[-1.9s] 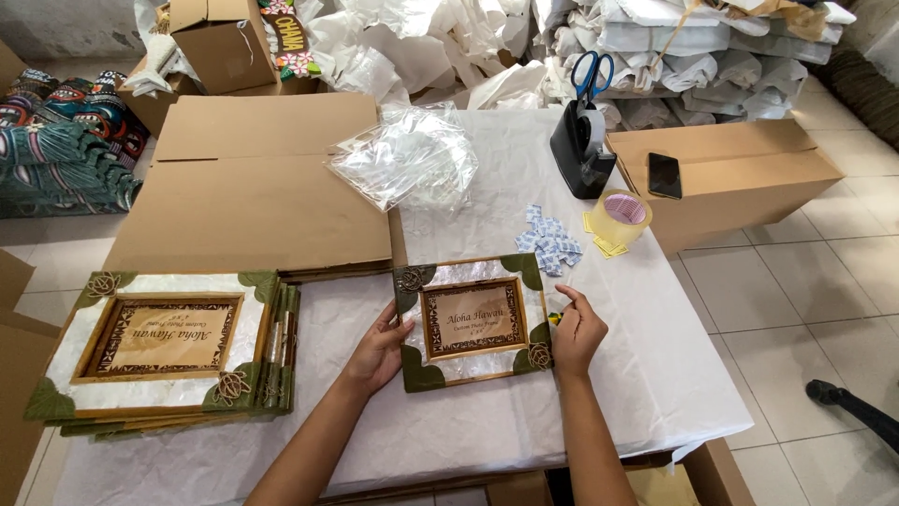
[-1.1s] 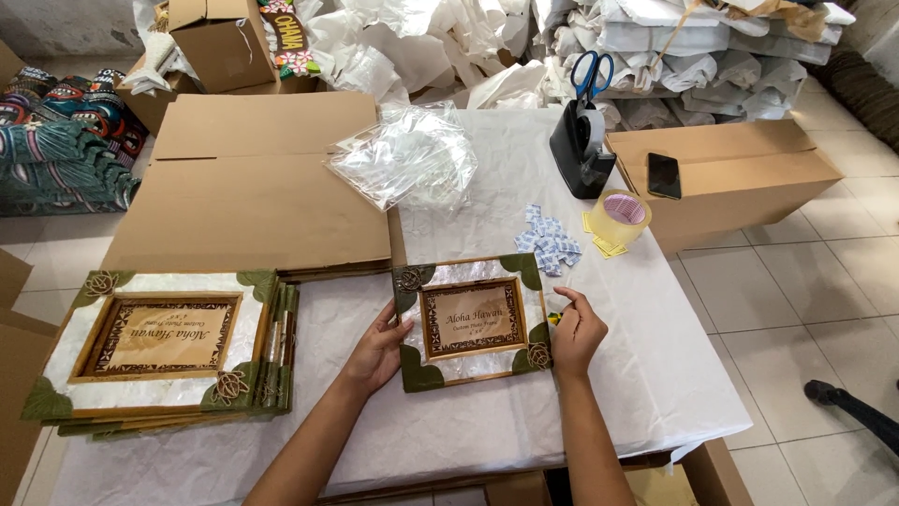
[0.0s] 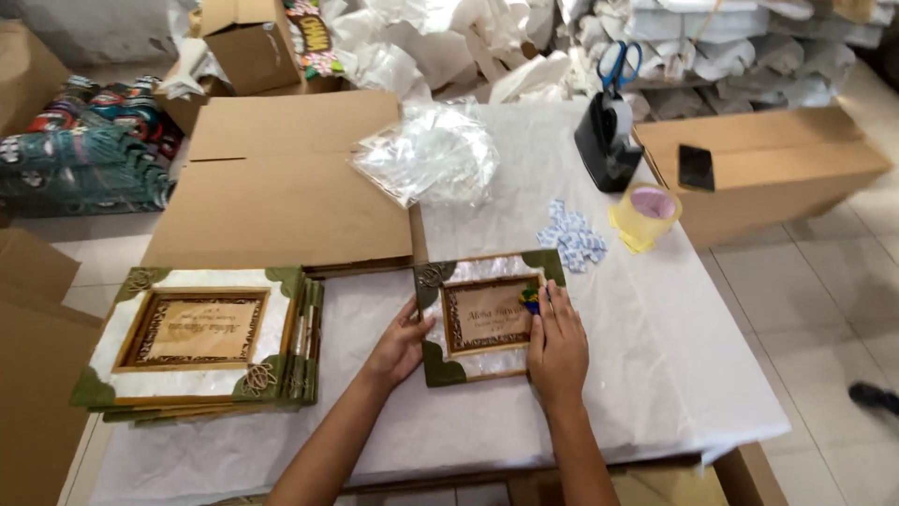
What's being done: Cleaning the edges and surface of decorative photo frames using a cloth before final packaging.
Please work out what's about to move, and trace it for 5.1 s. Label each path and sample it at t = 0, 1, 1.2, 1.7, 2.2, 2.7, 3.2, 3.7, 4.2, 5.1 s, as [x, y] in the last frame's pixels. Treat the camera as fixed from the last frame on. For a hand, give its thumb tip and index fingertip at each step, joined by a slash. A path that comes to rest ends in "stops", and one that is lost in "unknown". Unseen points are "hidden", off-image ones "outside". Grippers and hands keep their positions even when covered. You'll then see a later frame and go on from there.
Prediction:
blue multicolored cloth: [532, 298] [512, 345] [480, 348] [457, 354] [520, 333] [457, 339] [513, 313] [511, 307] stops
right hand: [538, 318]/[540, 287] [510, 382]/[497, 349] [485, 386]/[468, 352] [458, 377]/[446, 353] [531, 350]/[529, 329] [448, 357]/[456, 335] [514, 334]/[512, 318] [519, 321]/[516, 306] [499, 329]/[497, 310] [501, 339]/[494, 308]

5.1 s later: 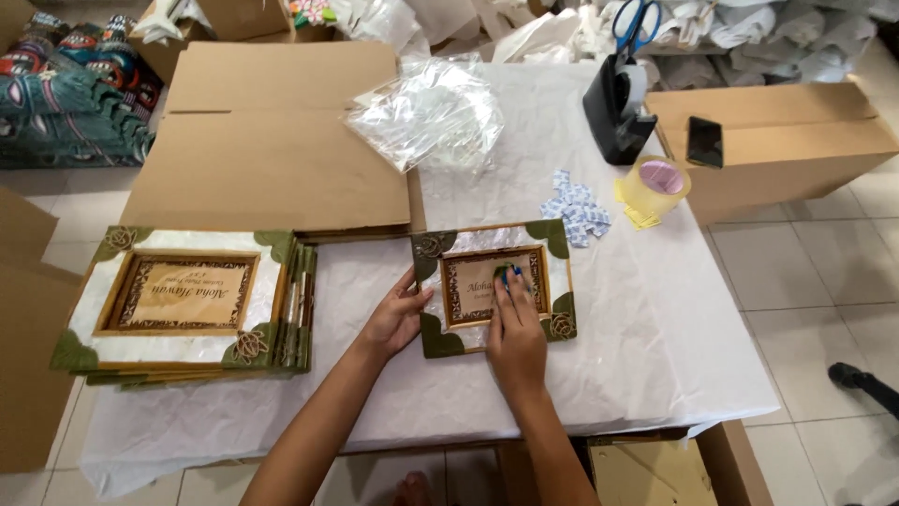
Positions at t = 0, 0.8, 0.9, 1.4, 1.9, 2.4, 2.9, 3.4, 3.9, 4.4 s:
blue multicolored cloth: [508, 277] [523, 255] [519, 257] [454, 274] [444, 283] [435, 281] [436, 290] [443, 290] [446, 300] [448, 304]
right hand: [498, 311]/[493, 279] [524, 288]/[519, 253] [508, 289]/[506, 259] [447, 305]/[439, 281] [445, 308]/[435, 291] [438, 314]/[425, 288] [450, 309]/[441, 290] [440, 313]/[432, 297] [449, 317]/[433, 296] [459, 316]/[443, 305]

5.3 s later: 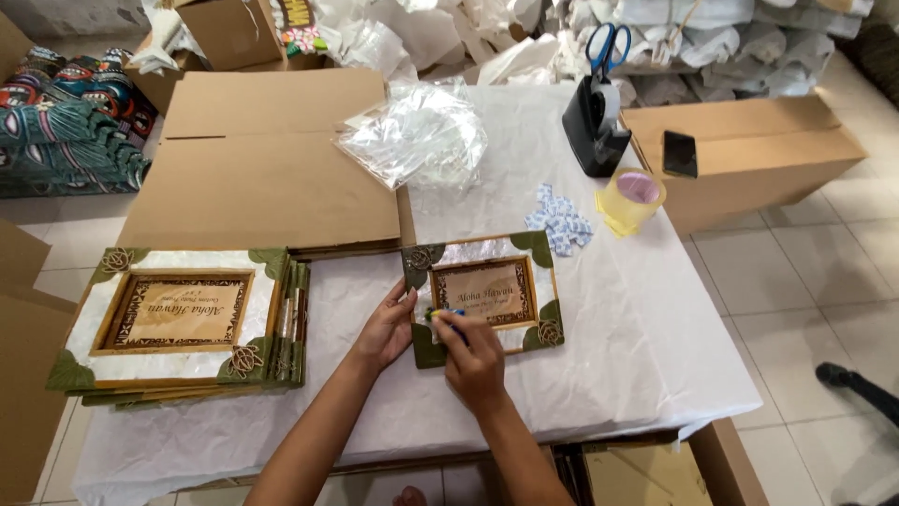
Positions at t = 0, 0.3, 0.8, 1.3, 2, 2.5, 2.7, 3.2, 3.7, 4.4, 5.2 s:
blue multicolored cloth: [444, 322] [518, 310] [563, 317] [538, 306] [448, 322] [449, 316] [448, 317] [442, 312] [442, 309] [487, 308] [493, 306]
right hand: [449, 332]/[431, 320] [522, 315]/[518, 300] [562, 317]/[584, 316] [544, 308]/[541, 292] [427, 347]/[424, 307] [436, 337]/[424, 305] [435, 337]/[424, 304] [438, 337]/[428, 302] [437, 336]/[430, 302] [491, 317]/[509, 279] [497, 316]/[496, 291]

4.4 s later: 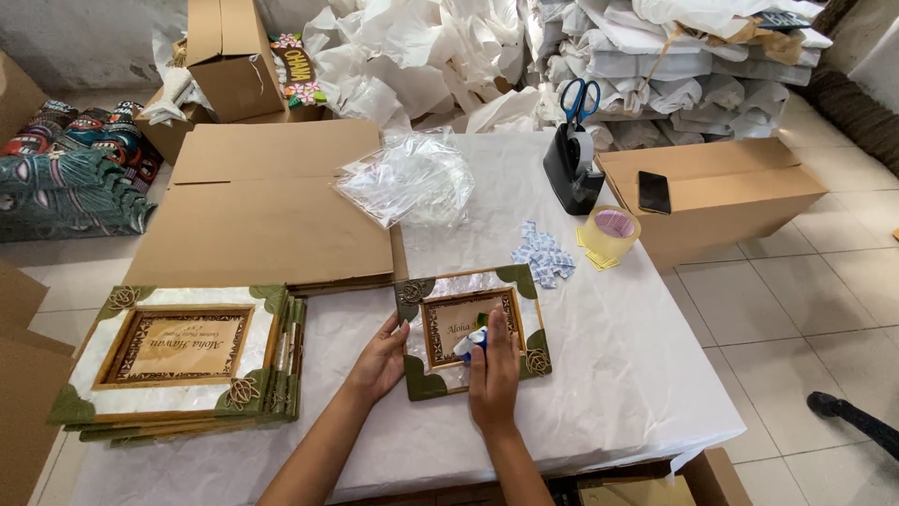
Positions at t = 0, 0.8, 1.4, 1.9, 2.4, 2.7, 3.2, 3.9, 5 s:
blue multicolored cloth: [473, 340] [480, 338] [458, 280] [468, 281] [547, 271] [531, 301] [543, 343] [524, 288] [456, 281]
right hand: [478, 349]/[493, 312] [484, 348]/[482, 323] [443, 298]/[442, 275] [463, 293]/[456, 278] [542, 271]/[549, 256] [531, 302]/[528, 289] [546, 348]/[540, 331] [528, 290]/[528, 276] [457, 295]/[447, 279]

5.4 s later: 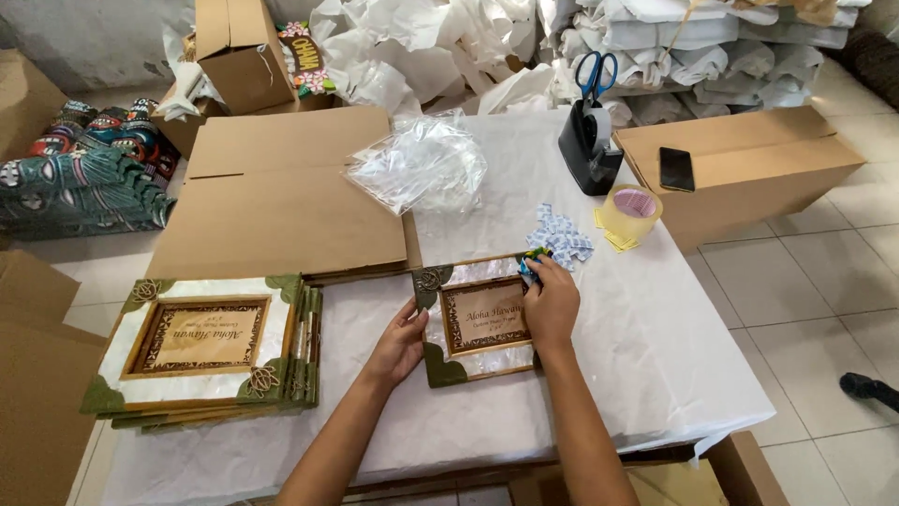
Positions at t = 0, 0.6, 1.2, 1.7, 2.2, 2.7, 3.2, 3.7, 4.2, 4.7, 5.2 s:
blue multicolored cloth: [532, 266] [425, 287] [520, 267] [487, 258] [543, 264] [559, 325] [530, 339] [529, 316] [462, 334] [481, 336] [487, 339]
right hand: [539, 281]/[527, 258] [433, 301]/[416, 286] [531, 282]/[518, 262] [474, 282]/[477, 254] [538, 288]/[547, 259] [567, 340]/[561, 319] [530, 360]/[524, 340] [522, 343]/[523, 317] [467, 368]/[449, 340] [481, 357]/[479, 333] [504, 361]/[495, 328]

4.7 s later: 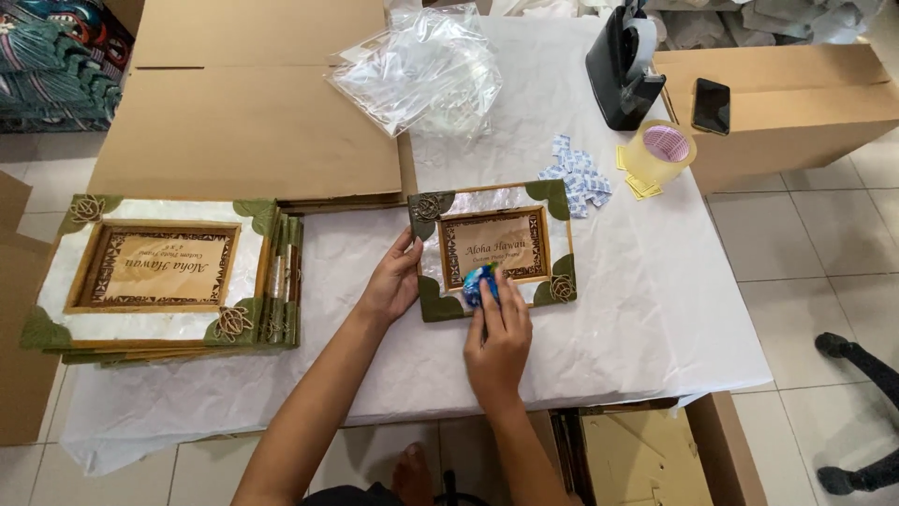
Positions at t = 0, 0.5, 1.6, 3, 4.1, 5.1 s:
blue multicolored cloth: [482, 284] [488, 287] [508, 265] [534, 252] [531, 258] [474, 280]
right hand: [480, 306]/[480, 280] [504, 311]/[498, 277] [484, 284]/[499, 263] [523, 274]/[538, 247] [493, 268]/[516, 239] [492, 291]/[475, 283]

